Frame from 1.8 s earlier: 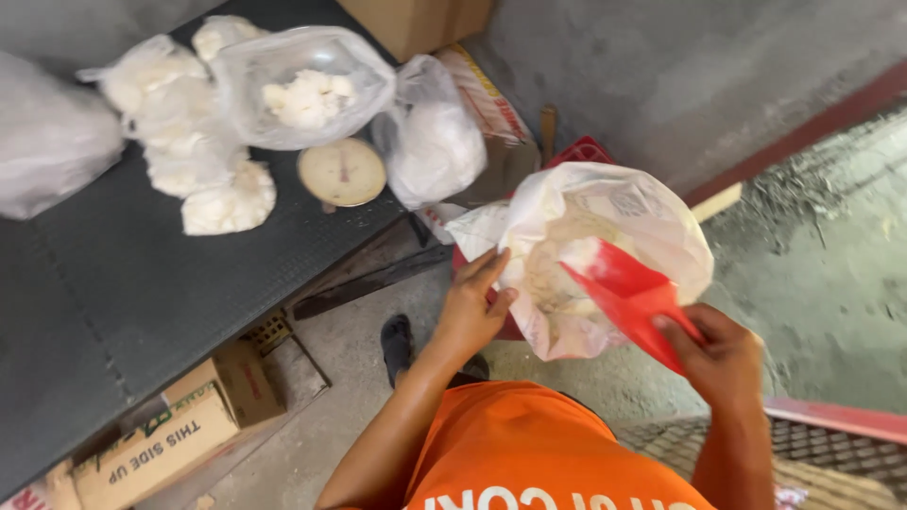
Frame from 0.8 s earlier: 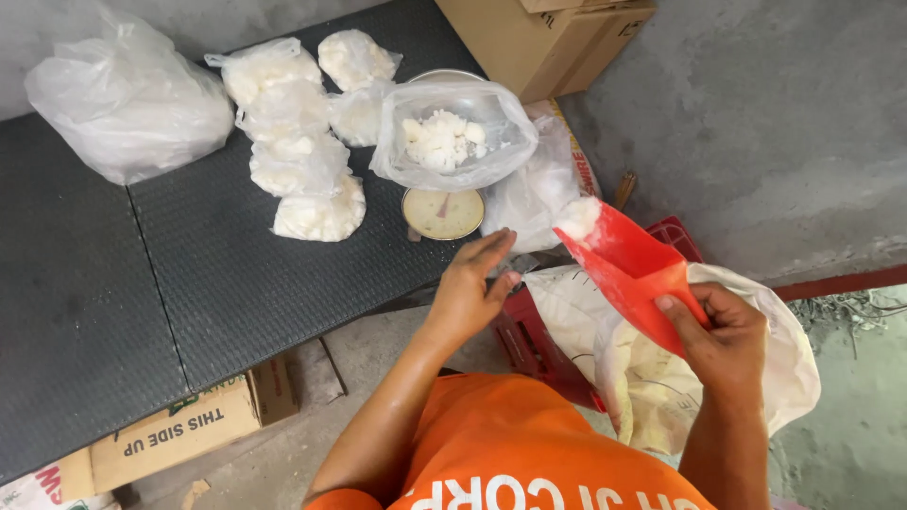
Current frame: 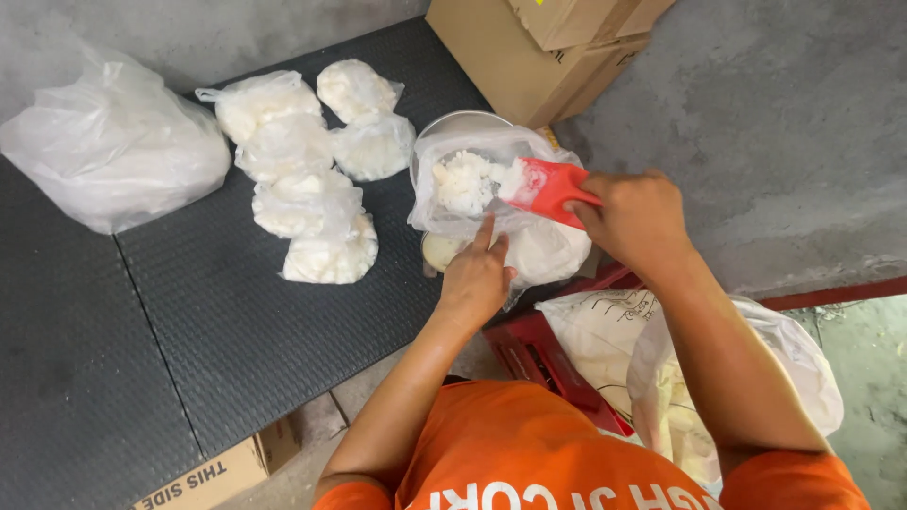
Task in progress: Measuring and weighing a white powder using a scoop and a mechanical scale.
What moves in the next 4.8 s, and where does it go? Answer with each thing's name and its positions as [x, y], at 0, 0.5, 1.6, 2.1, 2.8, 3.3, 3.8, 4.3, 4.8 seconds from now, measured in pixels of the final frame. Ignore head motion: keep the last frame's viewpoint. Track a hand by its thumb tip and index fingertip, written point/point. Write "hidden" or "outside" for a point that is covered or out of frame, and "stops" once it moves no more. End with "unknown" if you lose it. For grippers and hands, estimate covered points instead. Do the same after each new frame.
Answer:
red plastic scoop: [553, 190] [538, 174] [641, 298] [699, 360] [786, 427] [692, 392] [670, 370] [661, 377] [658, 373]
left hand: [512, 273]/[505, 237] [508, 266]/[501, 234] [560, 318]/[552, 270] [629, 382]/[629, 334] [672, 413]/[664, 359] [668, 421]/[653, 379] [662, 422]/[655, 387] [669, 419]/[661, 388] [671, 421]/[663, 389]
right hand: [567, 208]/[584, 189] [555, 202]/[577, 194] [671, 327]/[671, 326] [729, 397]/[732, 392] [816, 471]/[823, 475] [693, 405]/[706, 406] [674, 389]/[685, 389] [666, 393]/[675, 392] [661, 390]/[670, 387]

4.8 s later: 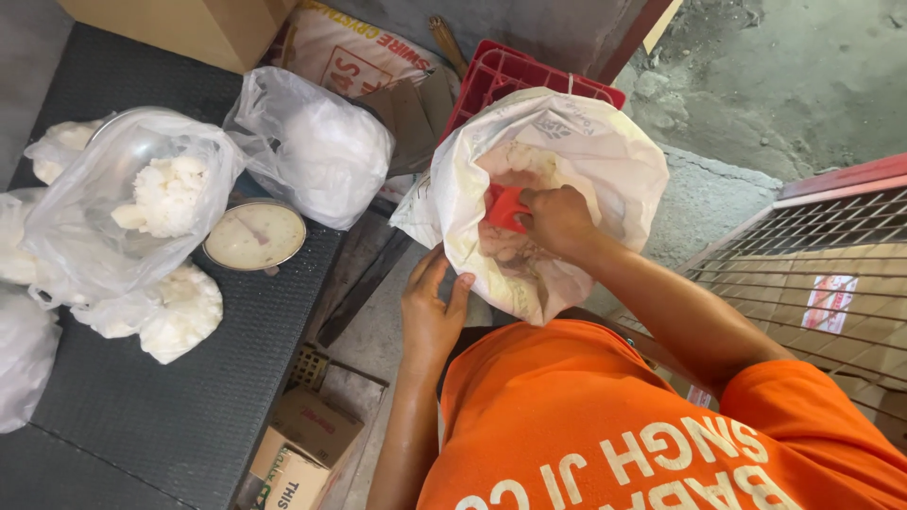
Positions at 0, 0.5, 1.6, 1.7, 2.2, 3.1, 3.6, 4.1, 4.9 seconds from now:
red plastic scoop: [507, 207] [547, 215] [371, 190] [325, 183] [154, 203] [119, 188] [249, 187] [415, 188] [602, 204]
left hand: [469, 273]/[451, 247] [458, 270]/[441, 243] [224, 274]/[187, 247] [198, 275]/[158, 248] [250, 274]/[226, 245] [240, 273]/[215, 241] [224, 278]/[179, 243] [339, 268]/[307, 224] [479, 299]/[468, 258]
right hand: [519, 220]/[528, 210] [573, 233]/[584, 217] [415, 205]/[425, 192] [366, 196]/[374, 179] [181, 211]/[166, 185] [155, 198]/[149, 189] [283, 202]/[289, 195] [447, 208]/[454, 206] [637, 231]/[658, 219]

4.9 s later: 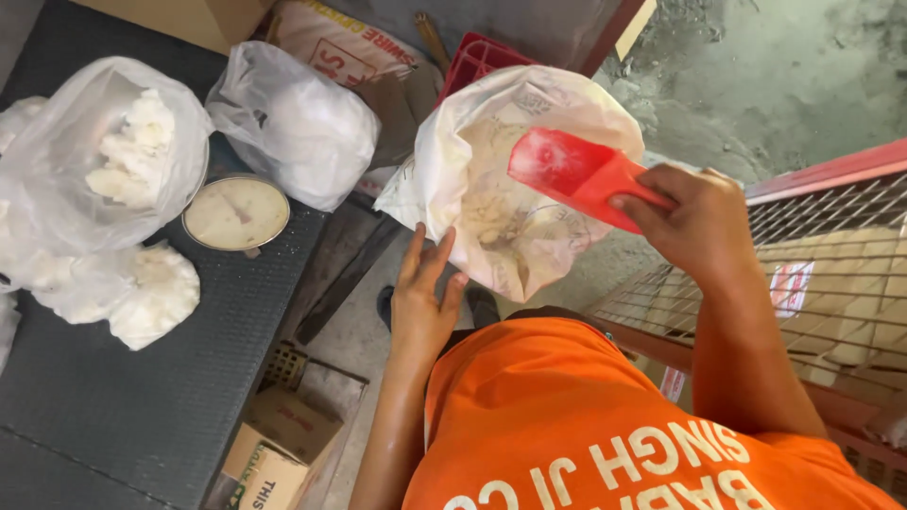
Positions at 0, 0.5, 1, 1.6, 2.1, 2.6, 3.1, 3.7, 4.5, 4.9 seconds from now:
red plastic scoop: [581, 174] [530, 204] [509, 207] [509, 205] [548, 196] [501, 170] [332, 164] [156, 165] [113, 149] [208, 152]
left hand: [463, 274]/[451, 232] [466, 280]/[447, 238] [470, 274]/[449, 235] [473, 272]/[451, 234] [464, 275]/[443, 236] [444, 278]/[425, 239] [295, 276]/[262, 235] [238, 254]/[201, 221] [233, 244]/[197, 209] [237, 257]/[191, 216]
right hand: [615, 199]/[635, 187] [537, 207]/[551, 200] [522, 221]/[537, 211] [525, 215]/[528, 195] [588, 210]/[599, 193] [553, 174]/[558, 164] [379, 164]/[385, 152] [186, 162]/[199, 131] [137, 158]/[132, 135] [241, 155]/[245, 146]

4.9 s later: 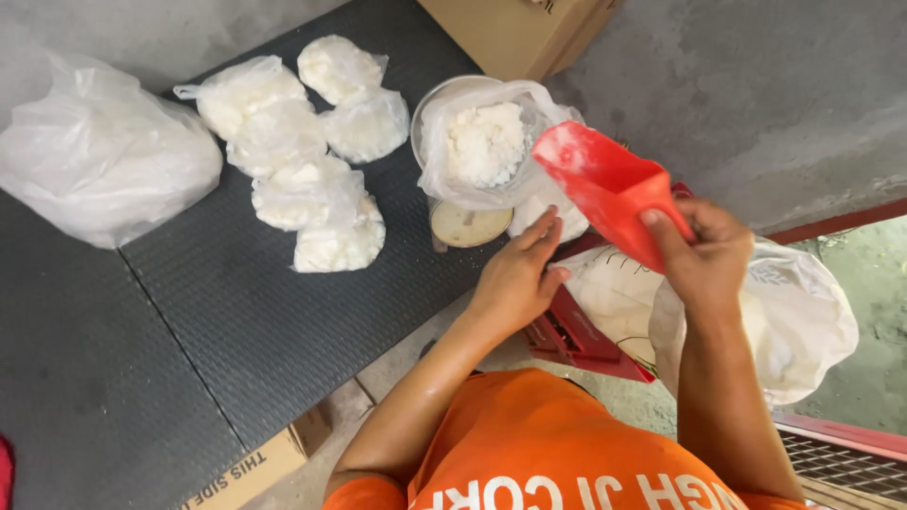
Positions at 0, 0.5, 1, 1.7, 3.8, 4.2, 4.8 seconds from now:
red plastic scoop: [612, 191] [723, 272] [822, 361] [697, 336] hidden [752, 352] [703, 278]
left hand: [561, 273]/[553, 221] [648, 322]/[644, 271] [710, 378]/[732, 345] [694, 386]/[695, 352] [681, 402]/[674, 363] [679, 397]/[674, 356] [637, 364]/[634, 319]
right hand: [650, 213]/[656, 210] [762, 297]/[765, 297] [872, 398]/[875, 400] [704, 351]/[713, 344] unknown

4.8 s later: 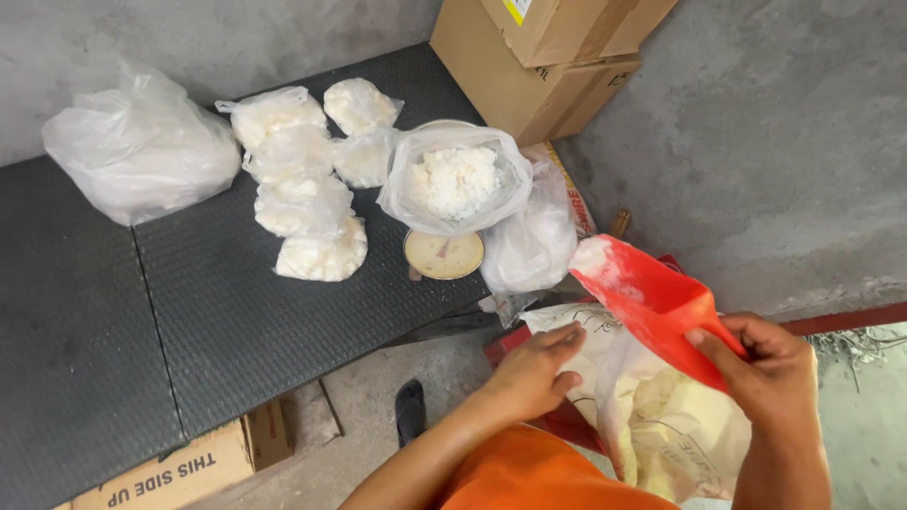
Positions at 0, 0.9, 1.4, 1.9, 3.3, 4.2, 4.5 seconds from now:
red plastic scoop: [652, 303] [510, 189] [507, 179] [522, 189] [762, 434] [641, 411] [628, 395]
left hand: [577, 382]/[581, 336] [486, 280]/[463, 224] [485, 279]/[470, 228] [491, 281]/[471, 230] [651, 426]/[663, 367] [629, 422]/[629, 381] [631, 422]/[628, 383]
right hand: [700, 333]/[705, 328] [531, 198]/[543, 179] [524, 190]/[536, 171] [544, 204]/[562, 193] [801, 484]/[806, 485] [652, 434]/[661, 429] [643, 417]/[649, 402]

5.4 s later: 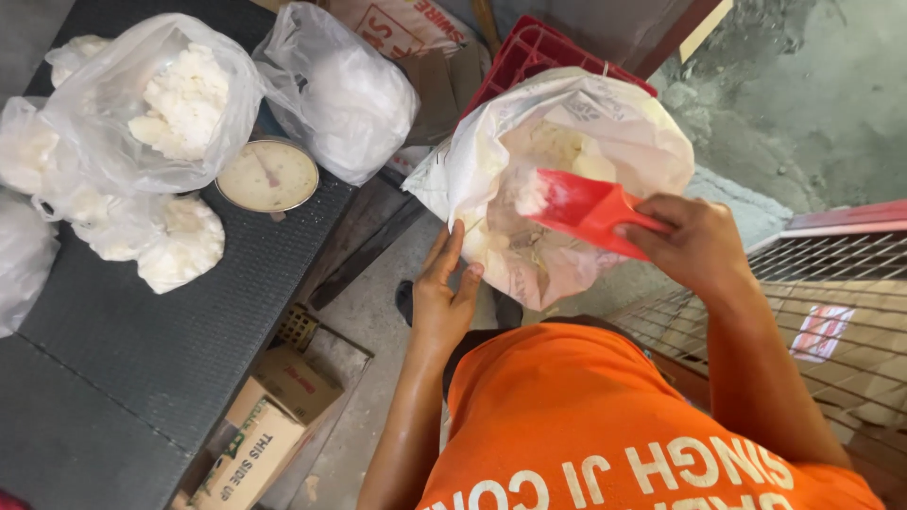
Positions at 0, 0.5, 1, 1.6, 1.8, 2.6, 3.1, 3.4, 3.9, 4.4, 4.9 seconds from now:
red plastic scoop: [585, 210] [595, 208] [416, 142] [216, 106] [207, 99] [214, 106] [307, 125] [383, 151] [576, 161] [626, 171] [573, 198]
left hand: [479, 263]/[458, 222] [468, 263]/[446, 217] [356, 246]/[314, 205] [301, 217]/[244, 171] [299, 209]/[254, 170] [306, 218]/[257, 167] [310, 233]/[255, 171] [357, 239]/[313, 178] [487, 264]/[469, 206] [504, 259]/[478, 215] [495, 252]/[474, 214]
right hand: [623, 232]/[639, 215] [640, 227]/[653, 232] [463, 148]/[468, 133] [243, 110]/[243, 78] [236, 106]/[233, 76] [242, 112]/[250, 84] [349, 149]/[354, 139] [427, 176]/[432, 167] [613, 188]/[623, 185] [684, 200]/[699, 204] [591, 207]/[605, 199]

